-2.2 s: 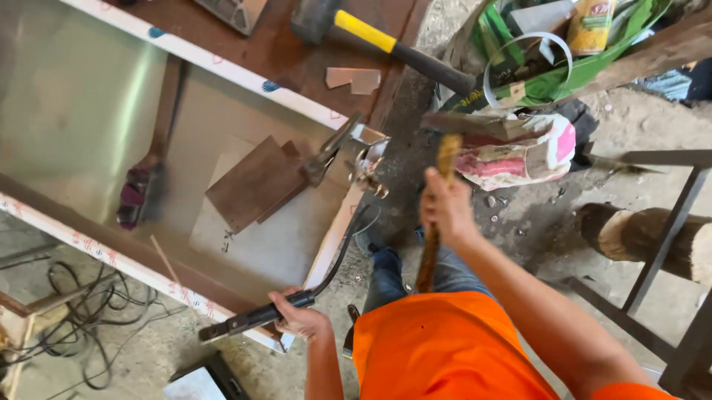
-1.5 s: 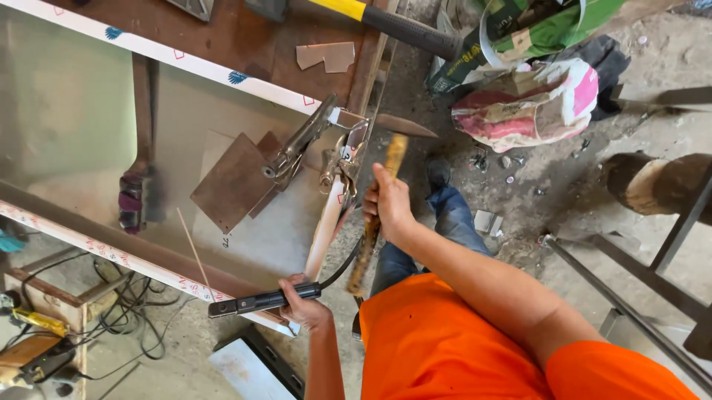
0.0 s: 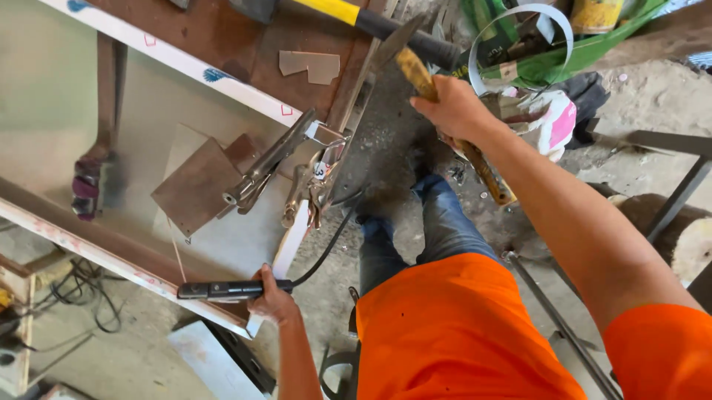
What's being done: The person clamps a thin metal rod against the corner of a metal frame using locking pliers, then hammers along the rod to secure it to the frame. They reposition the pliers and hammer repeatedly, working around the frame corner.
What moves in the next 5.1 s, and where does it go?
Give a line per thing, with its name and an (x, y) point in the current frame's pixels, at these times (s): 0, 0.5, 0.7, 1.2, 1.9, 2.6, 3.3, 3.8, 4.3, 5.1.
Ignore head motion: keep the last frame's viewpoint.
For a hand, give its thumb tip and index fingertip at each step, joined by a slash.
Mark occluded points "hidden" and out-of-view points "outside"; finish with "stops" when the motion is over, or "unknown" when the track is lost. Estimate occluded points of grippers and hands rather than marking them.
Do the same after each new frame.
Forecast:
wooden-handled hammer: (443, 109) (421, 137) (419, 140) (416, 142) (416, 147) (417, 146) (419, 149) (411, 131) (338, 59) (287, 99)
black electrode holder with welding rod: (234, 290) (233, 281) (235, 275) (231, 275) (233, 280) (234, 283) (233, 287) (238, 294) (252, 287) (273, 271)
left hand: (265, 266)/(266, 269) (267, 259)/(272, 266) (267, 258)/(272, 265) (262, 259)/(269, 264) (261, 261)/(268, 265) (262, 260)/(269, 264) (262, 262)/(269, 266) (265, 265)/(272, 264) (274, 264)/(283, 262) (296, 256)/(301, 254)
right hand: (411, 106)/(432, 109) (399, 139)/(413, 136) (399, 142)/(411, 138) (399, 143)/(410, 141) (399, 147)/(410, 143) (401, 149)/(410, 143) (401, 149)/(409, 143) (392, 130)/(400, 119) (331, 56)/(330, 35) (324, 164)/(316, 168)

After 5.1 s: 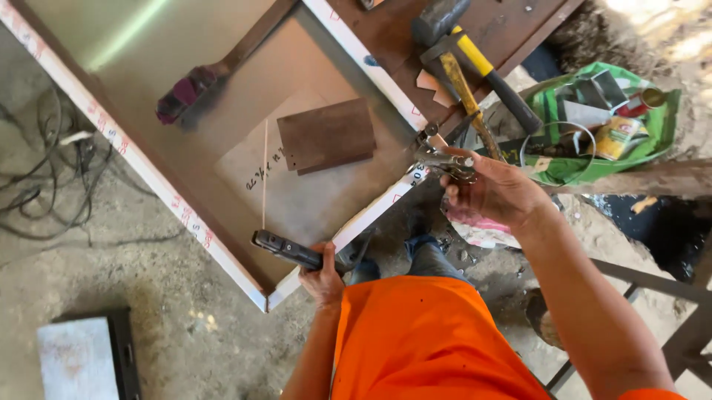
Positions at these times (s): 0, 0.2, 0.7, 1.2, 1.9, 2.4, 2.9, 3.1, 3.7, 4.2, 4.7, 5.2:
black electrode holder with welding rod: (291, 250) (291, 252) (290, 257) (294, 255) (274, 281) (266, 303) (277, 295) (269, 293) (264, 299) (270, 282) (283, 278) (310, 262)
silver locking pliers: (447, 163) (448, 166) (441, 185) (384, 178) outside outside outside outside outside hidden hidden hidden
dark locking pliers: (426, 138) (426, 138) (426, 138) (426, 138) (426, 138) (426, 138) (422, 154) (422, 156) (412, 61) hidden hidden hidden
left hand: (328, 243)/(328, 245) (330, 246)/(328, 245) (332, 248)/(332, 248) (334, 250)/(334, 250) (308, 264)/(313, 263) (300, 278)/(305, 276) (310, 271)/(318, 270) (304, 272)/(313, 271) (295, 278)/(301, 277) (301, 262)/(312, 263) (321, 254)/(326, 259) (343, 245)/(344, 245)
right hand: (475, 155)/(448, 159) (486, 162)/(469, 158) (483, 169)/(488, 201) (410, 181)/(421, 208) outside (341, 2)/outside (411, 175)/(409, 156) (411, 175)/(414, 158) outside/(413, 11) outside (441, 125)/(454, 126) (410, 175)/(406, 180)

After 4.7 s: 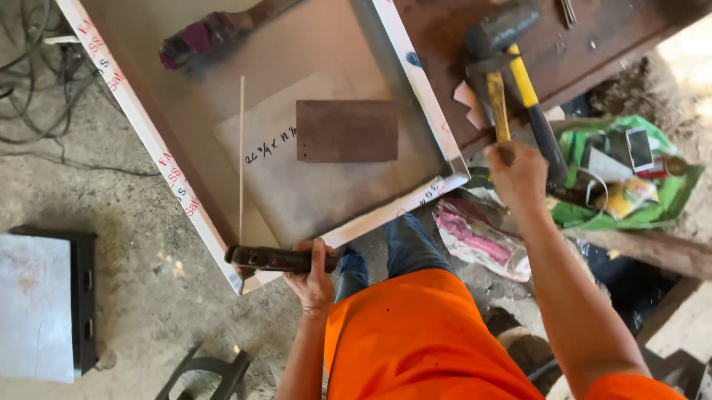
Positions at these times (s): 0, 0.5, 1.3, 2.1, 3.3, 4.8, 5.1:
wooden-handled hammer: (501, 128) (519, 135) (519, 135) (519, 135) (547, 135) (522, 201) (545, 195)
black electrode holder with welding rod: (278, 259) (315, 253) (387, 238) (326, 251) (322, 270) stops
left hand: (320, 242)/(322, 248) (345, 240)/(344, 238) (405, 230)/(394, 239) (357, 232)/(344, 235) (400, 258)/(390, 256) (418, 170)/(417, 189) (423, 167)/(417, 189)
right hand: (480, 151)/(490, 155) (427, 186)/(420, 190) (396, 266)/(391, 242) (366, 240)/(368, 224) (536, 176)/(544, 180) (514, 209)/(520, 180) (526, 201)/(539, 170)

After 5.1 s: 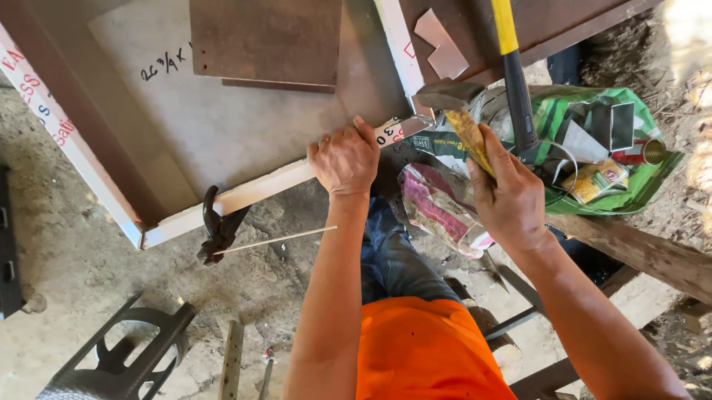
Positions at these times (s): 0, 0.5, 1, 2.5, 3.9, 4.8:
wooden-handled hammer: (481, 156) (491, 161) (472, 166) (450, 86) (448, 109) (448, 109)
rubber mallet with yellow and black handle: (505, 31) (505, 31) (505, 31) (505, 31) (400, 182) (406, 177)
left hand: (360, 115)/(354, 143) (401, 110)/(373, 133) (366, 114)/(364, 143) (392, 197)/(393, 167) (291, 165)/(305, 163) (261, 197)/(246, 214)
right hand: (469, 165)/(486, 126) (478, 167)/(497, 133) (459, 173)/(470, 135) (443, 98)/(454, 67) (418, 218)/(440, 224) (418, 214)/(439, 211)

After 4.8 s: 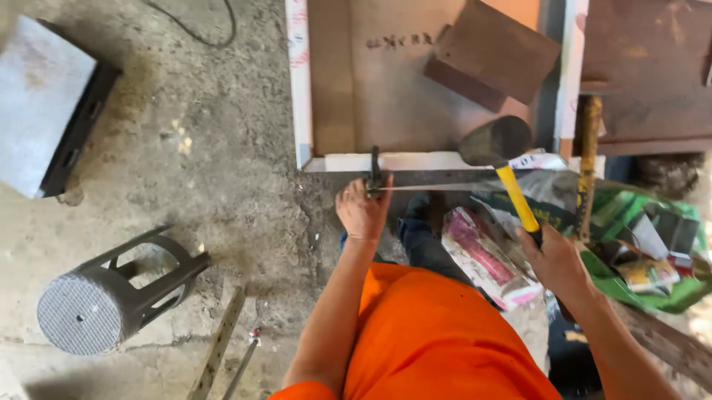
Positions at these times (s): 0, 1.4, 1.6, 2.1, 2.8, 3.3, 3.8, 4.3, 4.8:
wooden-handled hammer: (587, 156) (587, 156) (587, 156) (587, 156) (587, 156) (587, 156) (562, 166) (576, 237) (598, 225)
black electrode holder with welding rod: (375, 180) (466, 177) (550, 175) (565, 306) (550, 320) (571, 233) (485, 114) (496, 117) (497, 113)
rubber mallet with yellow and black handle: (518, 200) (625, 97) (616, 130) stops
left hand: (390, 177)/(367, 188) (483, 182)/(458, 188) (562, 188)/(534, 195) (506, 143)/(487, 150) (511, 153)/(503, 148) (520, 198)/(545, 180) (487, 167)/(475, 169) (498, 159)/(488, 161) (496, 156)/(487, 157)
right hand: (518, 235)/(533, 239) (610, 139)/(639, 133) (555, 215)/(574, 190) (523, 305)/(526, 301) (517, 328)/(523, 320) (538, 251)/(545, 253) (535, 184)/(548, 197) (547, 247)/(556, 247) (567, 234)/(581, 218)

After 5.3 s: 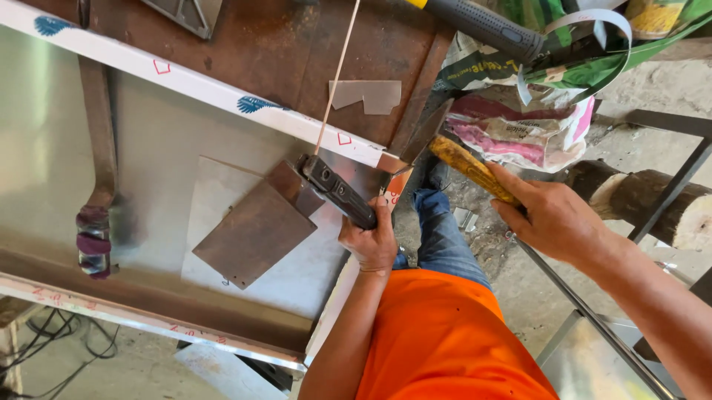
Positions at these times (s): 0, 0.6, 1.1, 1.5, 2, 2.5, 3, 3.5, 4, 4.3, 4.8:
wooden-handled hammer: (495, 187) (464, 244) (468, 243) (473, 249) (455, 157) (431, 93) stops
black electrode holder with welding rod: (338, 192) (341, 205) (339, 208) (341, 201) (348, 203) (374, 236) (550, 321) (495, 338) (476, 339) stops
left hand: (381, 199)/(380, 200) (379, 213)/(375, 215) (381, 216)/(375, 217) (379, 210)/(371, 216) (382, 219)/(375, 221) (410, 247)/(397, 241) (412, 220)/(403, 187) (440, 286)/(430, 269) (453, 368)/(463, 355) stops
right hand: (502, 201)/(503, 155) (456, 251)/(461, 233) (461, 247)/(476, 244) (467, 246)/(479, 243) (445, 167)/(454, 152) (403, 276)/(420, 229) (522, 335)/(526, 313) (486, 355)/(501, 347) (469, 357)/(484, 341) stops

